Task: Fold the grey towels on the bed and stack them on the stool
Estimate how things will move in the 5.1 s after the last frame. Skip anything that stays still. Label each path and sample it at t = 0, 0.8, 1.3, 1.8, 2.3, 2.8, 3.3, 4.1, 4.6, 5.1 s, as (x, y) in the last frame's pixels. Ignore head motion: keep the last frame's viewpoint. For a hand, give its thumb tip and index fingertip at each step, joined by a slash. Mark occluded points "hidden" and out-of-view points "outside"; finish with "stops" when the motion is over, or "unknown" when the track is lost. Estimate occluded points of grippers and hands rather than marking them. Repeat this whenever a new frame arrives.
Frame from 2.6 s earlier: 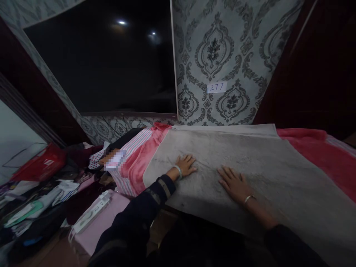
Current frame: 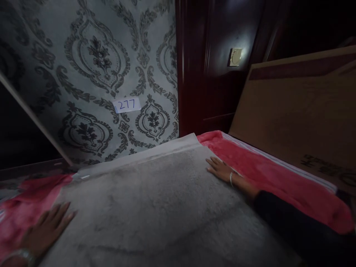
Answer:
grey towel: (156, 211) (156, 211) (156, 211) (156, 211) (156, 211) (156, 211) (161, 220) (164, 214) (167, 225) (166, 220)
right hand: (207, 169)/(206, 160) (255, 206)/(252, 191) (243, 233)/(236, 210) outside/(203, 253) (257, 258)/(246, 224) (292, 242)/(285, 216) (294, 239)/(300, 231) unknown

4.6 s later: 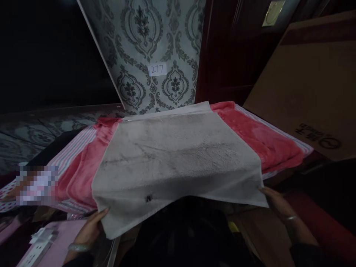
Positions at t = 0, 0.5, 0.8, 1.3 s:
grey towel: (175, 159) (175, 155) (174, 152) (173, 150)

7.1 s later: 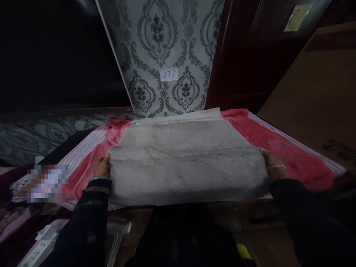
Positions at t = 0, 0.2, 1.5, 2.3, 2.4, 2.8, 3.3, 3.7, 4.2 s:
left hand: (111, 152)/(108, 158) (114, 154)/(111, 155) (153, 156)/(157, 157) (130, 166)/(132, 160) (131, 165)/(134, 160) (128, 162)/(132, 162) (138, 166)/(138, 158) (137, 157)/(137, 159) (135, 156)/(134, 159)
right hand: (259, 149)/(260, 152) (257, 149)/(259, 149) (206, 154)/(203, 156) (226, 160)/(223, 157) (226, 160)/(223, 157) (226, 160)/(224, 157) (226, 160)/(224, 156) (237, 155)/(230, 151) (239, 151)/(236, 150)

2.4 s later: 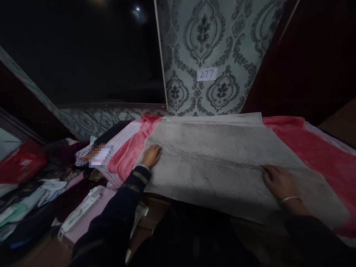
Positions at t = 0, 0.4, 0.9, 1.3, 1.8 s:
left hand: (159, 154)/(162, 150) (158, 151)/(161, 152) (165, 156)/(167, 149) (166, 148)/(165, 150) (164, 147)/(163, 149)
right hand: (262, 171)/(259, 168) (263, 171)/(259, 168) (263, 171)/(259, 167) (280, 168)/(270, 162) (285, 165)/(279, 163)

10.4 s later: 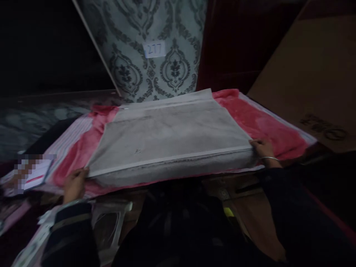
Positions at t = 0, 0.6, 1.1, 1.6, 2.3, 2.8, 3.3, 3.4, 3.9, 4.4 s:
grey towel: (170, 141) (165, 146) (165, 143) (165, 140) (164, 132) (164, 132) (166, 135) (166, 136) stops
right hand: (247, 138)/(249, 143) (243, 140)/(241, 139) (191, 158)/(188, 155) (191, 149)/(188, 150) (209, 122)/(210, 116) (168, 136)/(164, 129) (169, 136)/(165, 129) (169, 137)/(165, 129) (169, 137)/(165, 129) (167, 135)/(163, 127)

